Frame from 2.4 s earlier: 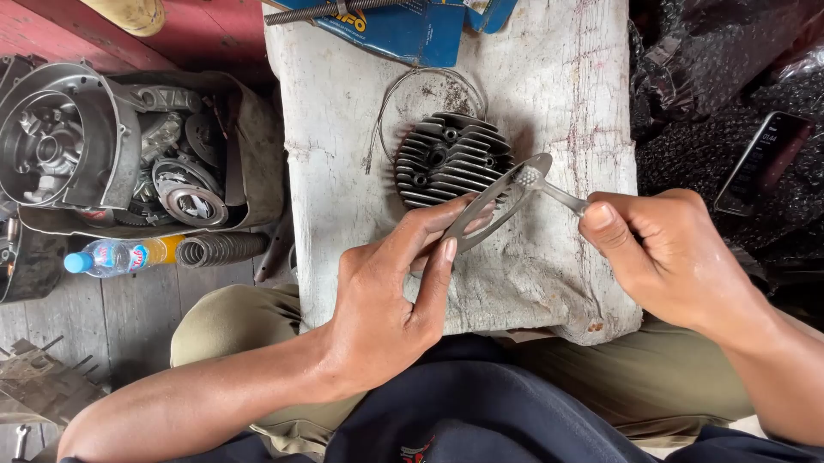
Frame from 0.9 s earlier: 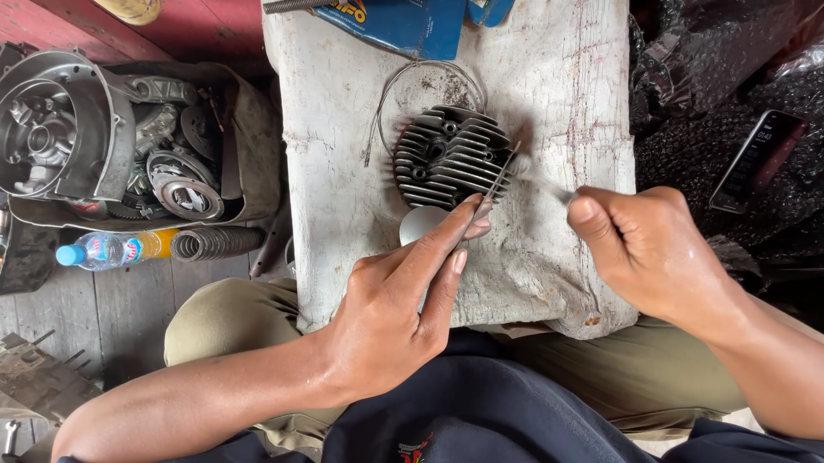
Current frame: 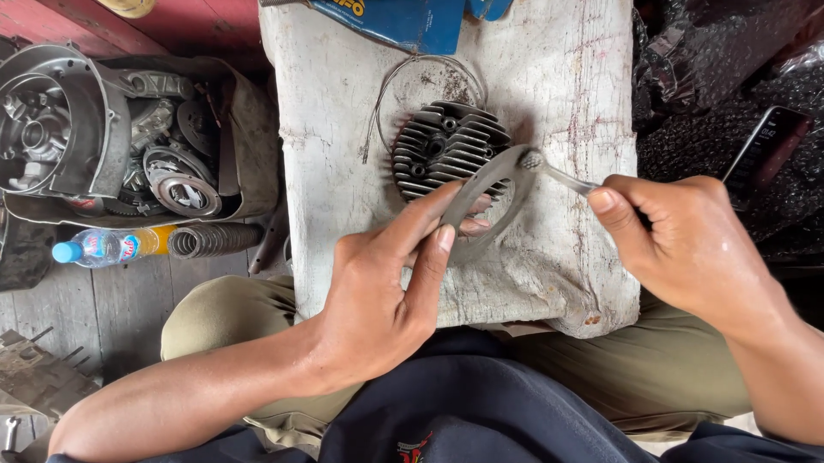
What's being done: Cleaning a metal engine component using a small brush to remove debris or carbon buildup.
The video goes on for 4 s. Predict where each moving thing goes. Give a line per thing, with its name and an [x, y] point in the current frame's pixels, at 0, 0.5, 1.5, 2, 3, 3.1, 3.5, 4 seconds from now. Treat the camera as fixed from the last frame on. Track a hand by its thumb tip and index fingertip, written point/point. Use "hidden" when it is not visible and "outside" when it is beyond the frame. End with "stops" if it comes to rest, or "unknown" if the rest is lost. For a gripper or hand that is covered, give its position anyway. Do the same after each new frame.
flat gray metal ring plate: [487, 206] [499, 214] [475, 162] [473, 159] [464, 159] [459, 155] [457, 164] [466, 174]
small toothbrush with clear and blue handle: [583, 188] [549, 211] [550, 243] [538, 246] [564, 237] [566, 232] [555, 229] [506, 241]
left hand: [447, 235]/[470, 180] [456, 237]/[476, 189] [414, 198]/[429, 143] [403, 192]/[423, 169] [400, 199]/[412, 166] [396, 198]/[408, 162] [399, 205]/[409, 172] [417, 214]/[436, 172]
right hand: [594, 196]/[642, 243] [569, 220]/[579, 247] [569, 250]/[599, 269] [552, 252]/[584, 272] [581, 242]/[608, 265] [581, 239]/[614, 263] [566, 235]/[600, 263] [521, 244]/[550, 258]

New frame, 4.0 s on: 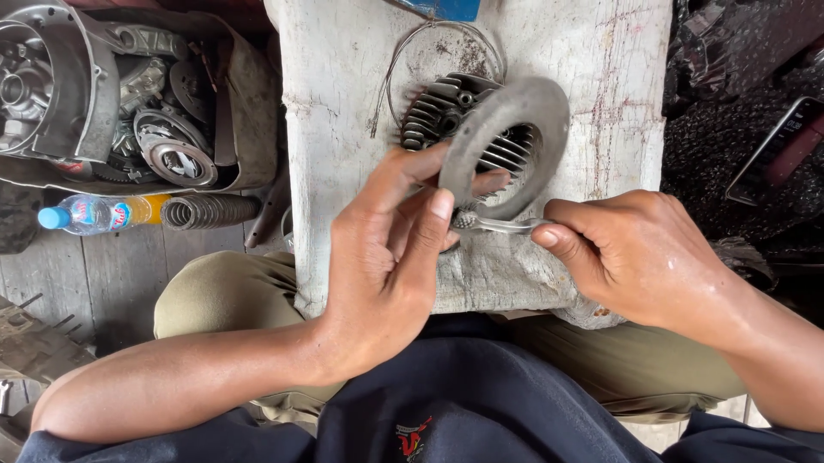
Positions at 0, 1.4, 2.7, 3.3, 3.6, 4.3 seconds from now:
flat gray metal ring plate: [505, 152] [520, 178] [507, 167] [513, 160] [513, 165] [530, 215]
small toothbrush with clear and blue handle: [525, 226] [627, 179] [526, 245] [600, 220] [603, 206] [620, 190]
left hand: [448, 194]/[469, 148] [450, 190]/[480, 161] [439, 185]/[457, 149] [434, 184]/[457, 150] [435, 188]/[463, 160] [470, 215]/[495, 186]
right hand: [543, 231]/[571, 247] [640, 193]/[673, 239] [540, 255]/[563, 261] [611, 230]/[655, 257] [616, 213]/[667, 246] [638, 207]/[651, 243]

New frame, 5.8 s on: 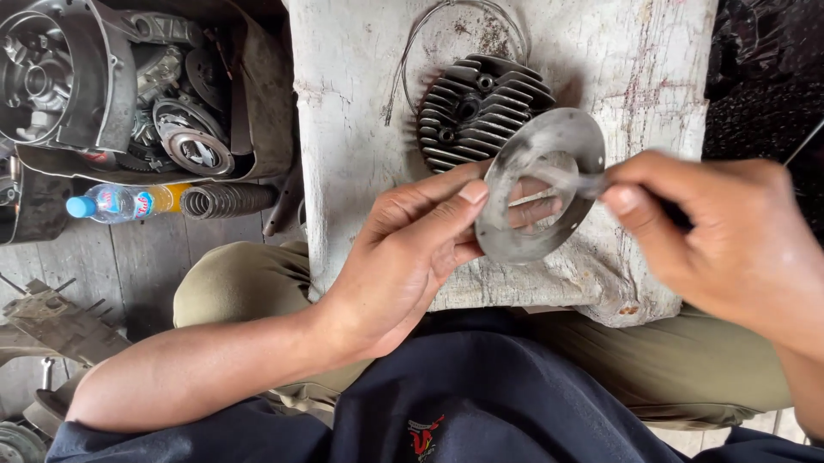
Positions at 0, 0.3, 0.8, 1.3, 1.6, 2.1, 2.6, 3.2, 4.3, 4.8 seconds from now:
flat gray metal ring plate: [539, 186] [555, 192] [555, 187] [560, 198] [560, 198] [560, 206] [564, 214] [566, 214] [536, 134] [513, 126]
small toothbrush with clear and blue handle: [586, 184] [614, 161] [608, 207] [557, 251] [555, 255] [607, 213] [633, 188] [620, 213] [596, 251] [682, 198]
left hand: [485, 191]/[527, 199] [497, 200]/[550, 166] [485, 200]/[528, 168] [496, 207]/[540, 180] [496, 207]/[537, 178] [495, 210]/[531, 187] [501, 215]/[537, 188] [501, 217]/[539, 192] [438, 152]/[487, 122] [417, 149]/[468, 119]
right hand: [609, 196]/[604, 201] [635, 171]/[627, 178] [636, 219]/[629, 219] [592, 260]/[594, 258] [589, 264]/[593, 262] [632, 230]/[619, 235] [664, 196]/[658, 202] [651, 230]/[643, 231] [618, 264]/[629, 259] [704, 219]/[706, 221]

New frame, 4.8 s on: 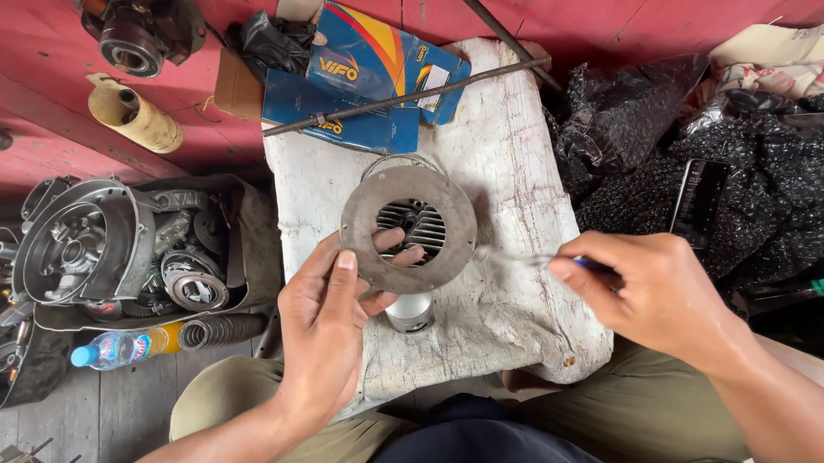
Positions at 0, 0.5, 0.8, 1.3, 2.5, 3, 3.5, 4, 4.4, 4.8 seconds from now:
flat gray metal ring plate: [408, 230] [426, 245] [426, 246] [428, 247] [422, 243] stops
small toothbrush with clear and blue handle: [541, 260] [510, 296] [508, 298] [509, 304] [530, 252] [516, 275] [507, 301] [505, 304] [529, 259] [503, 296]
left hand: [349, 252]/[382, 230] [373, 257]/[403, 238] [375, 260]/[404, 243] [374, 259]/[405, 245] [370, 256]/[404, 246] [371, 257]/[403, 245] stops
right hand: [556, 271]/[563, 272] [525, 307]/[539, 309] [524, 308]/[539, 311] [525, 312]/[538, 316] [546, 260]/[555, 265] [538, 284]/[552, 293] [522, 307]/[527, 306] [522, 312]/[540, 317] [544, 270]/[552, 277] [521, 303]/[525, 303]

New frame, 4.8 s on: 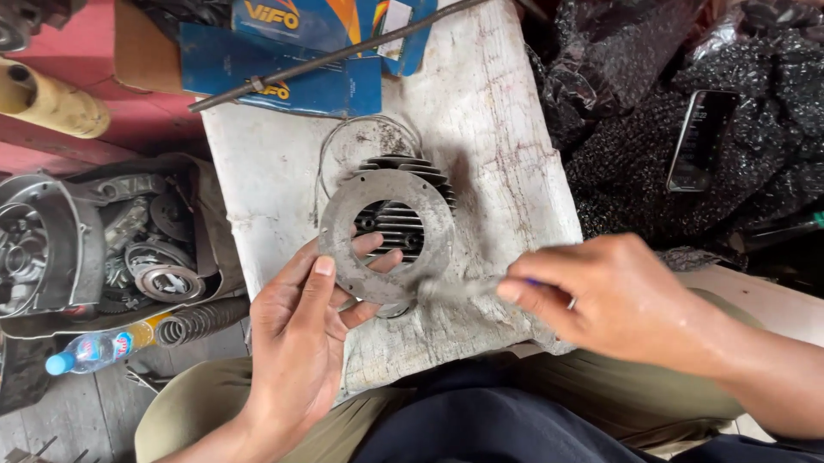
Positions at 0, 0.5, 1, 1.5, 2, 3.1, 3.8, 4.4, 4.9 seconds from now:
flat gray metal ring plate: [386, 235] [388, 236] [388, 236] [388, 235] [390, 235] [418, 260] [433, 278] [439, 271] [438, 265]
small toothbrush with clear and blue handle: [485, 286] [498, 265] [511, 243] [508, 249] [508, 261] [515, 229] [479, 270] [480, 273] [484, 264]
left hand: [326, 261]/[359, 235] [326, 263]/[363, 240] [325, 262]/[360, 248] [326, 262]/[361, 246] [328, 260]/[362, 244] [365, 280]/[392, 250] [399, 302]/[424, 274] [403, 308]/[423, 266] [399, 302]/[416, 258]
right hand: [505, 294]/[511, 290] [519, 271]/[526, 277] [532, 249]/[547, 259] [530, 257]/[542, 269] [525, 268]/[554, 284] [530, 234]/[537, 238] [498, 278]/[502, 285] [493, 280]/[508, 290] [501, 267]/[510, 275]

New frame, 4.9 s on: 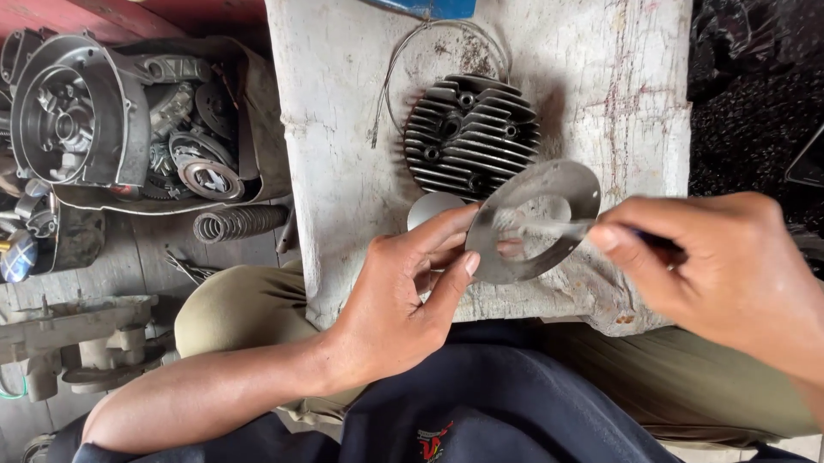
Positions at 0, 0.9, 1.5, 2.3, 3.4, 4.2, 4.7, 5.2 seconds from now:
flat gray metal ring plate: [532, 223] [501, 172] [503, 183] [509, 202] [504, 194] [486, 180] [492, 186] [477, 170]
small toothbrush with clear and blue handle: [575, 230] [557, 256] [628, 192] [630, 177] [552, 247] [541, 239] [543, 231] [561, 224]
left hand: [475, 256]/[504, 209] [440, 217]/[465, 179] [441, 220]/[473, 188] [455, 243]/[479, 202] [453, 239]/[481, 192] [444, 239]/[465, 184] [449, 248]/[465, 184] [430, 233]/[428, 155]
right hand: [600, 237]/[603, 248] [582, 264]/[586, 270] [646, 195]/[646, 214] [646, 182]/[643, 201] [577, 260]/[593, 267] [561, 251]/[579, 267] [560, 243]/[596, 280] [582, 235]/[604, 244]

